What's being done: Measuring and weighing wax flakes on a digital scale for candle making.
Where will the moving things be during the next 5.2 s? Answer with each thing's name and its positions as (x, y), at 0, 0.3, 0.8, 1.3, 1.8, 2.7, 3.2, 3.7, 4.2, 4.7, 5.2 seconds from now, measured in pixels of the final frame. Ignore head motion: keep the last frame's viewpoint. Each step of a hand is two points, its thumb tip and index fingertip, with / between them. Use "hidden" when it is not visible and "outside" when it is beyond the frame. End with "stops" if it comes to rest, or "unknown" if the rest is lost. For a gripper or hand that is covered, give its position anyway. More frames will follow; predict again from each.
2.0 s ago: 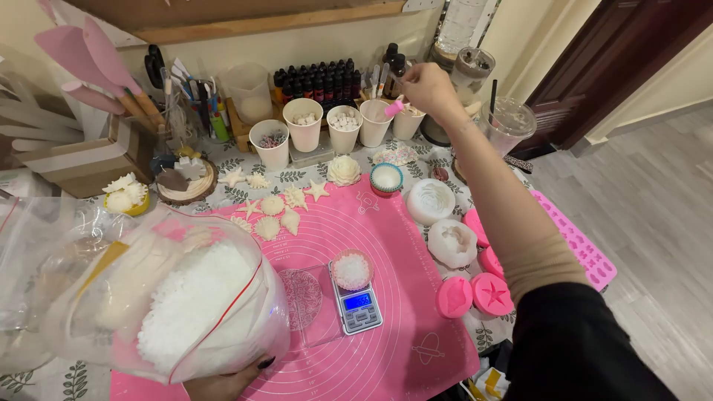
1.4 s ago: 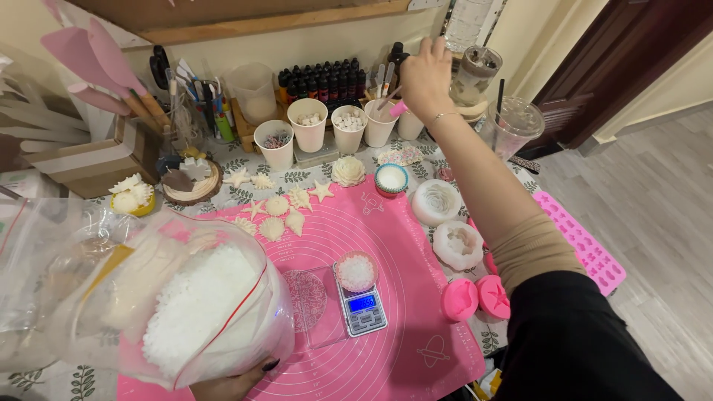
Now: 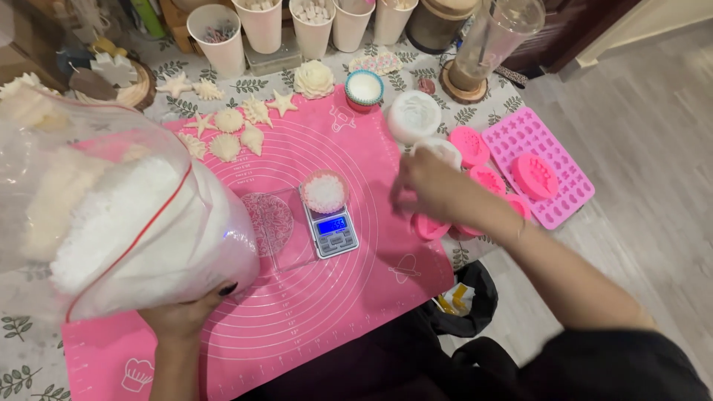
clear zip bag of white wax flakes: (134, 217) (133, 208) (116, 207) (118, 212) (119, 207) (127, 188) (122, 191) (138, 197) (138, 205) stops
left hand: (229, 282)/(189, 257) (229, 278)/(188, 254) (234, 279)/(190, 253) (232, 283)/(186, 253) (230, 279)/(165, 248) (211, 267)/(138, 224) (228, 269)/(110, 230) (217, 261)/(109, 216) (212, 260)/(115, 214) (210, 262)/(113, 211) (213, 262)/(108, 210)
right hand: (399, 206)/(398, 203) (412, 234)/(415, 231) (417, 229)/(423, 226) (416, 231)/(418, 225) (378, 198)/(384, 189) (327, 189)/(327, 179) (147, 131)/(131, 118) (86, 174)/(84, 141) (140, 151)/(132, 157) (112, 161)/(107, 165) (117, 167)/(98, 170)

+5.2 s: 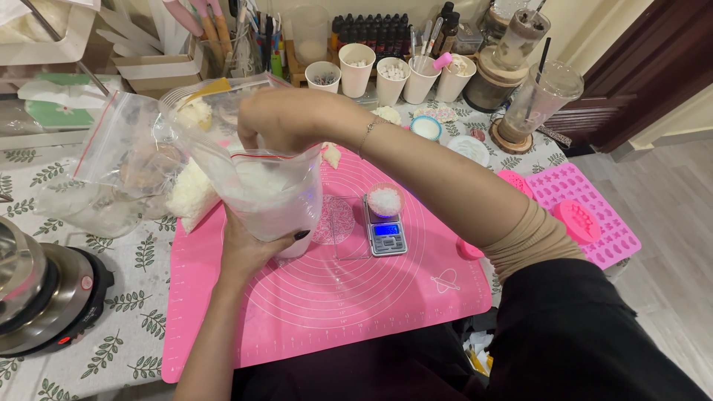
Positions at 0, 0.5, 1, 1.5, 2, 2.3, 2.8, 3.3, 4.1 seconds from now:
clear zip bag of white wax flakes: (262, 182) (260, 186) (267, 176) (268, 173) (266, 169) (264, 165) (259, 163) (256, 164) (247, 161)
left hand: (296, 235)/(240, 180) (295, 239)/(240, 182) (299, 236)/(245, 185) (302, 235)/(248, 183) (299, 235)/(246, 181) (298, 234)/(245, 179) (297, 236)/(252, 186) (299, 234)/(256, 189) (296, 238)/(269, 200)
right hand: (267, 145)/(253, 146) (269, 151)/(252, 151) (273, 134)/(260, 132) (270, 130)/(261, 130) (251, 121)/(249, 120) (272, 86)/(268, 89) (400, 168)/(394, 169) (392, 194)/(389, 193) (436, 231)/(437, 225)

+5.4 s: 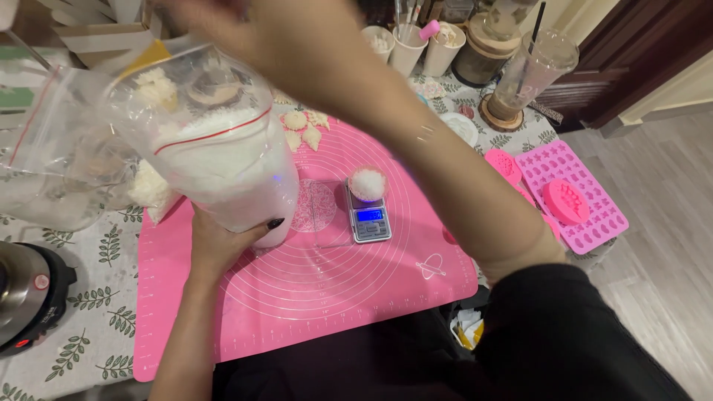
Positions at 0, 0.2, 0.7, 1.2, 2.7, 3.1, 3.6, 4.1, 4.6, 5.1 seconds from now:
clear zip bag of white wax flakes: (217, 150) (224, 171) (220, 161) (217, 154) (206, 140) (206, 142) (205, 143) (202, 143) stops
left hand: (271, 222)/(226, 176) (271, 222)/(222, 176) (270, 221)/(227, 176) (270, 222)/(222, 173) (266, 224)/(246, 190) stops
right hand: (187, 27)/(196, 24) (220, 161)/(218, 117) (209, 112)/(203, 110) (192, 100)/(187, 96) (380, 170)/(372, 167) (378, 177)/(369, 175) (382, 185)/(361, 166) (391, 177)/(365, 166) (402, 198)/(400, 193) (401, 179)/(400, 172)

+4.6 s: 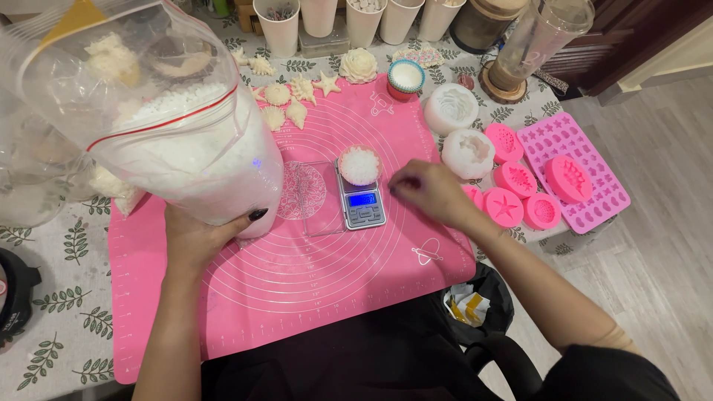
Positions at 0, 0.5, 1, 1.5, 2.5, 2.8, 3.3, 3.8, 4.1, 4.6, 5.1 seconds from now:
clear zip bag of white wax flakes: (169, 128) (167, 125) (183, 151) (185, 151) (185, 116) (176, 115) (169, 123) (168, 119) (165, 121) stops
left hand: (251, 217)/(229, 182) (249, 217)/(228, 181) (243, 220)/(221, 179) (243, 216)/(195, 164) (242, 209)/(184, 154) (245, 211)/(215, 170) (248, 216)/(227, 178) stops
right hand: (398, 184)/(396, 178) (397, 163)/(397, 156) (153, 137)/(108, 106) (160, 121)/(143, 121) outside outside (359, 145)/(359, 150) (361, 159)/(358, 152) stops

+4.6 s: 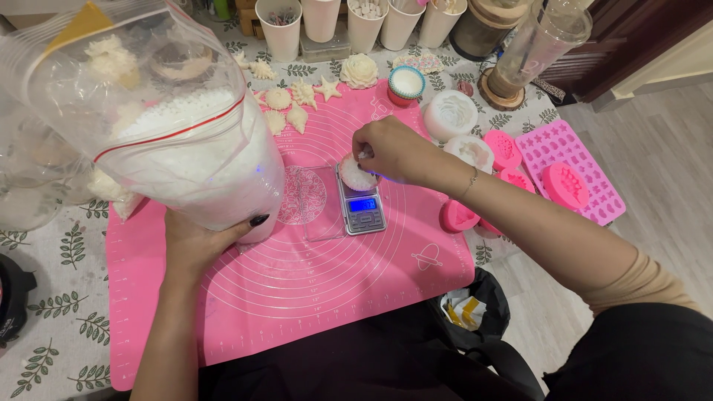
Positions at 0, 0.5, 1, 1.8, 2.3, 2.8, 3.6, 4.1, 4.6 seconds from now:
clear zip bag of white wax flakes: (167, 128) (167, 128) (166, 127) (165, 126) (165, 126) (183, 168) (169, 143) (164, 127) (161, 129)
right hand: (365, 162)/(364, 157) (367, 162)/(366, 158) (367, 165)/(364, 161) (365, 160)/(364, 158) (365, 139)/(364, 138) (101, 107)/(93, 96) (168, 100)/(162, 102) (312, 42)/(303, 53) (366, 154)/(362, 155)

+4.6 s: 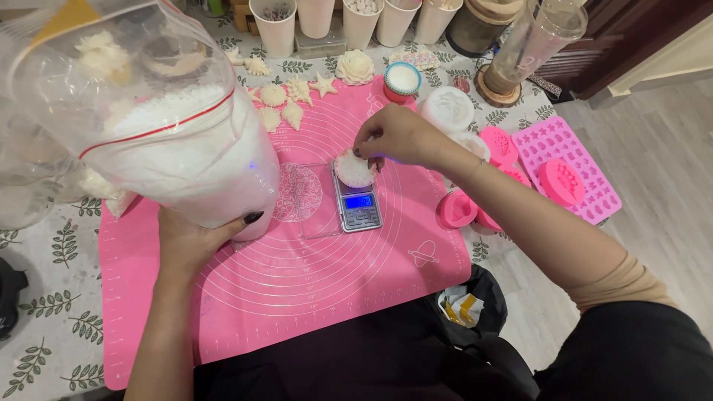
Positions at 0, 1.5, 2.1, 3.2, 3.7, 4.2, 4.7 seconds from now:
right hand: (364, 154)/(361, 154) (366, 149)/(364, 149) (364, 155)/(360, 155) (369, 154)/(361, 153) (361, 161)/(355, 156) (360, 160)/(353, 157) (393, 175)/(391, 173)

